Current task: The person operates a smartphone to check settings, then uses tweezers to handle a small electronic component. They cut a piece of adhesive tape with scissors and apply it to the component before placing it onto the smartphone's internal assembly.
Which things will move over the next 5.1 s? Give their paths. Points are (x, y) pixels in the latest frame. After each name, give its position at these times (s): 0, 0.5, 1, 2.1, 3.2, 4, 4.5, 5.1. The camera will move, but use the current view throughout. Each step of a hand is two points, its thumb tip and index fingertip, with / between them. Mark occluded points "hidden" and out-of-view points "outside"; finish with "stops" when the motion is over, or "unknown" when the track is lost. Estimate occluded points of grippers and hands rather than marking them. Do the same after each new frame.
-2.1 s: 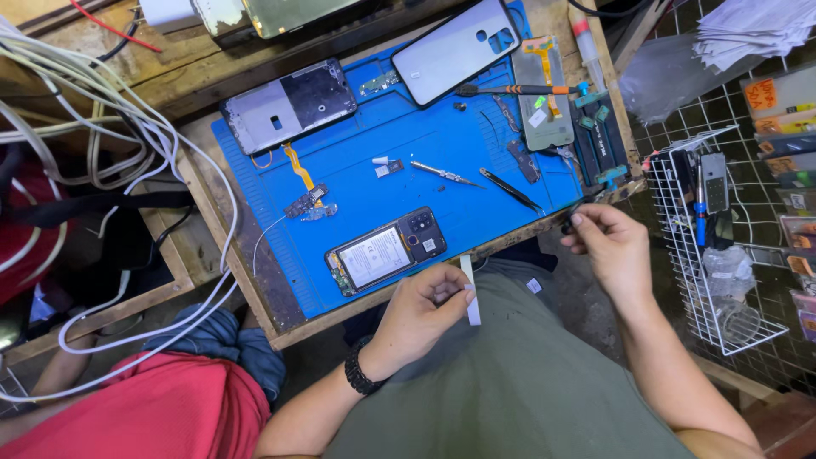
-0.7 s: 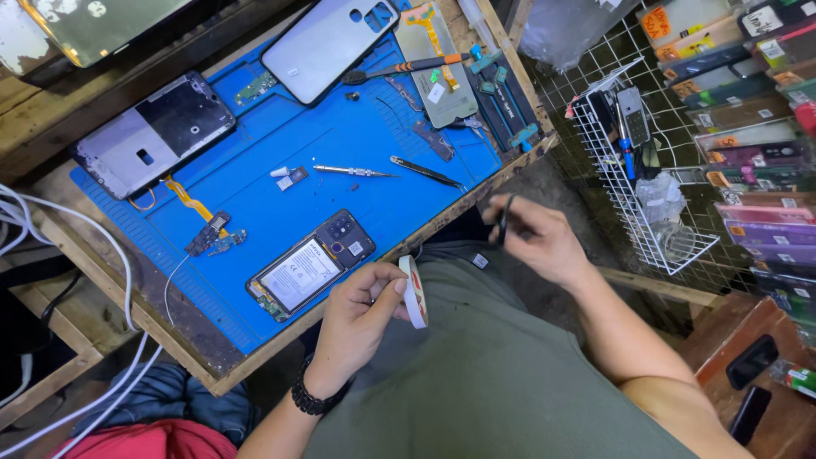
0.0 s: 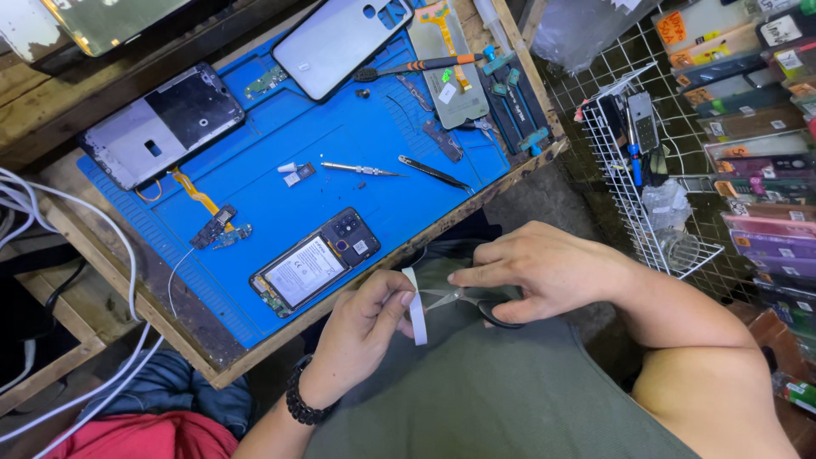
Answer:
roll of white adhesive tape: (413, 306) (413, 309) (411, 315) (413, 288) (397, 134) (400, 123) stops
black-handled scissors: (469, 300) (455, 306) (456, 301) (470, 151) hidden (455, 158) stops
small black phone component: (214, 227) (214, 227) (214, 227) (214, 227) (214, 227) (227, 214) (235, 213) (247, 218)
small piece of white tape: hidden hidden hidden (414, 263) (464, 156) (390, 179) (338, 202) (268, 219)
left hand: (408, 294)/(413, 298) (410, 298)/(413, 304) (406, 296)/(410, 305) (415, 288)/(410, 260) (453, 143)/(439, 116) (244, 232)/(225, 215) (249, 224)/(240, 211) (248, 220)/(248, 211)
right hand: (500, 318)/(456, 280) (487, 321)/(438, 289) (488, 308)/(441, 289) (479, 176)/(476, 147) (473, 162)/(473, 158) (404, 180)/(400, 177) (350, 206)/(348, 201) (279, 217)/(275, 216)

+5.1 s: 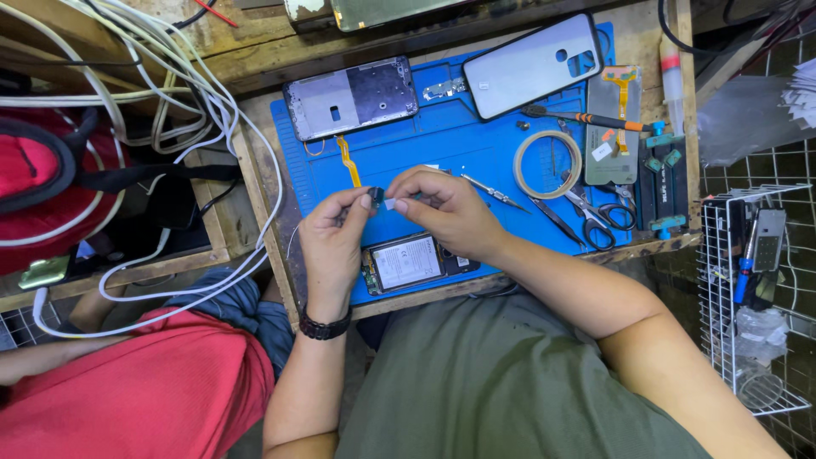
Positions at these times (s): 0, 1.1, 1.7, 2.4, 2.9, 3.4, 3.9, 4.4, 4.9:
small black phone component: (374, 198) (413, 205) (420, 215) (426, 227) (428, 232) (432, 227) (437, 228) stops
small piece of white tape: (389, 204) (425, 196) (433, 208) (429, 220) (430, 219) (436, 225) (447, 222) (439, 226) (438, 224)
left hand: (367, 198)/(370, 189) (408, 210)/(407, 204) (415, 220)/(412, 216) (419, 224)/(419, 220) (421, 225)/(424, 217) (424, 227)/(426, 221) (429, 231)/(429, 225) stops
right hand: (399, 206)/(394, 203) (436, 196)/(431, 195) (444, 210)/(438, 206) (440, 225)/(437, 221) (443, 223)/(438, 221) (448, 231)/(443, 227) (453, 229)/(455, 226) (449, 234)/(448, 227) (447, 233)/(447, 226)

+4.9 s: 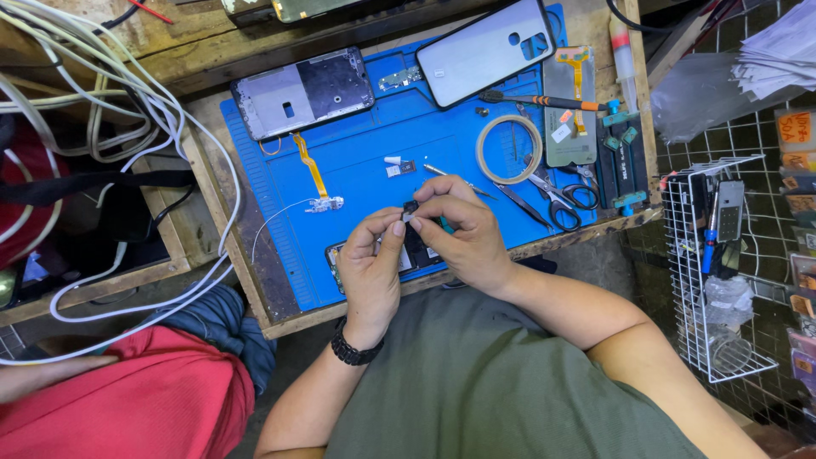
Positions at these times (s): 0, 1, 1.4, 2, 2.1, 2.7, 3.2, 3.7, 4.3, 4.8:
small black phone component: (408, 215) (410, 215) (411, 217) (411, 223) (411, 223) (414, 228) stops
left hand: (399, 228)/(402, 219) (400, 228)/(403, 218) (405, 230)/(406, 220) (399, 227)/(399, 221) (400, 227)/(399, 222) (404, 230)/(402, 227) (412, 237)/(405, 232) stops

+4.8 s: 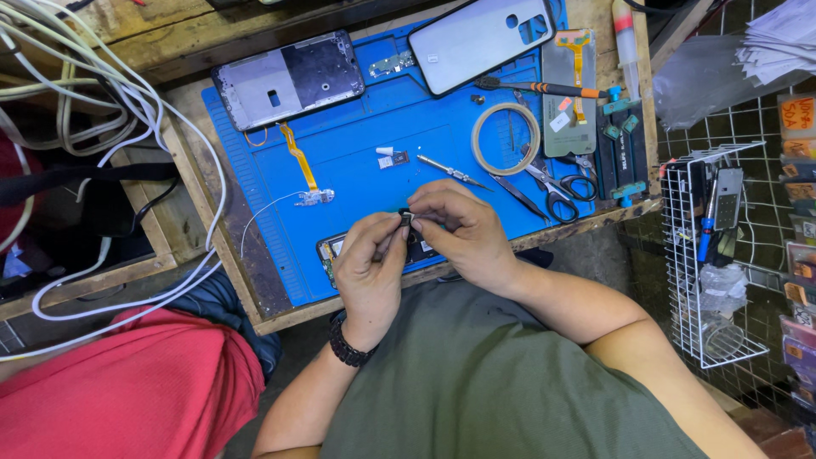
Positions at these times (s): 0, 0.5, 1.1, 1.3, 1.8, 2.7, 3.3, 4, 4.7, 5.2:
small black phone component: (405, 222) (404, 223) (401, 223) (402, 225) (401, 226) (396, 242) (392, 229) (385, 238) (340, 257) (341, 258)
left hand: (402, 232)/(398, 219) (400, 230)/(396, 215) (397, 227)/(397, 219) (398, 227)/(398, 219) (396, 234)/(396, 213) (406, 238)/(401, 225) (389, 229)/(386, 219) (365, 231)/(375, 217) (303, 282)/(298, 265) (332, 290)/(320, 272)
right hand: (419, 226)/(413, 211) (416, 225)/(413, 215) (411, 223)/(405, 216) (407, 223)/(404, 217) (405, 217)/(404, 210) (411, 231)/(409, 227) (411, 228)/(399, 207) (416, 232)/(408, 220) (342, 245)/(332, 247) (332, 247)/(324, 243)

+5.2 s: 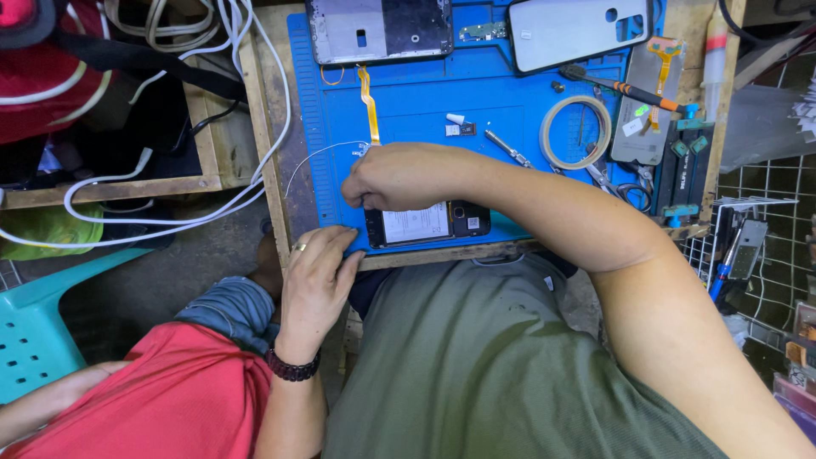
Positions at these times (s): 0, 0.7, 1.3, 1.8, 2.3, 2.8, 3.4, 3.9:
left hand: (360, 254)/(352, 233) (379, 255)/(373, 230) (377, 257)/(372, 227) (376, 256)/(370, 223) (381, 260)/(371, 222) (384, 263)/(375, 223) (384, 255)/(374, 218) (383, 260)/(373, 215)
right hand: (368, 212)/(361, 207) (370, 214)/(360, 205) (418, 220)/(400, 207) (407, 234)/(380, 208) (408, 242)/(380, 211) (407, 240)/(381, 214) (417, 242)/(383, 211) (445, 251)/(424, 211)

